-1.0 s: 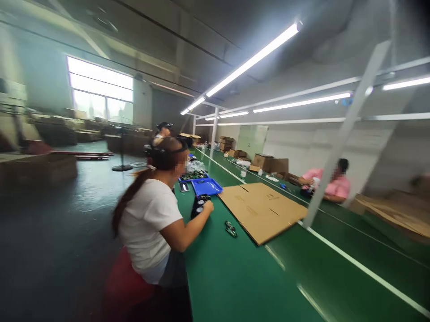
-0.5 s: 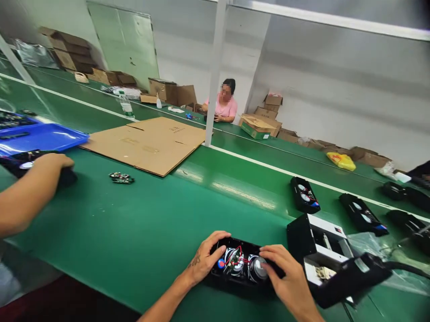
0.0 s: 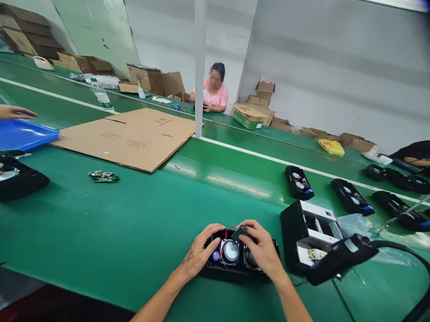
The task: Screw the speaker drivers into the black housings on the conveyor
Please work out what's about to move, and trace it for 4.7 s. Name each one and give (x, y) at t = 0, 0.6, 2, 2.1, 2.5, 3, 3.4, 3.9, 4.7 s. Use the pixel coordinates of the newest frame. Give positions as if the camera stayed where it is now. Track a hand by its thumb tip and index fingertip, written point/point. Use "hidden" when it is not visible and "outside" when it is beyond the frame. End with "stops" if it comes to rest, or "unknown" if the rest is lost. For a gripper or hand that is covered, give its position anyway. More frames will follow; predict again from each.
black speaker housing with two drivers: (241, 254) (243, 264) (248, 251) (247, 246) (244, 246) (245, 244) (248, 252) (246, 255) (247, 258)
black electric screwdriver: (341, 259) (341, 259) (341, 259) (341, 259) (341, 259) (341, 259) (341, 259) (350, 265) (349, 273)
small green circuit board with red wires: (239, 234) (246, 309) hidden hidden hidden hidden hidden hidden hidden
left hand: (220, 237)/(225, 229) (219, 274)/(227, 242) (225, 269)/(233, 258) (229, 264)/(229, 255) (233, 255)/(232, 241) (235, 256)/(232, 244) (229, 270)/(226, 262) (227, 274)/(224, 266) (230, 277)/(225, 267)
right hand: (241, 236)/(235, 232) (250, 310)/(237, 313) (243, 267)/(232, 260) (243, 259)/(234, 251) (240, 252)/(235, 239) (235, 250)/(235, 241) (275, 259)/(275, 240) (323, 251)/(331, 251) (299, 254)/(305, 245)

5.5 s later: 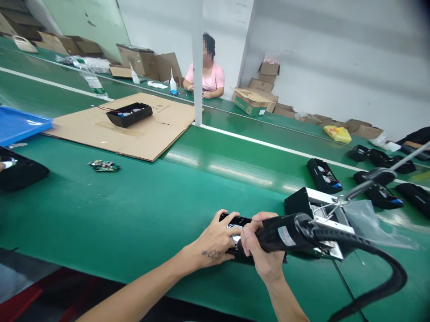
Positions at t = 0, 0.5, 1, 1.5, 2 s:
black electric screwdriver: hidden hidden (288, 247) (409, 243) (363, 259)
left hand: (238, 256)/(238, 248) (238, 253)/(241, 246) (238, 255)/(241, 245) (253, 268)/(252, 248) (252, 257)/(254, 252)

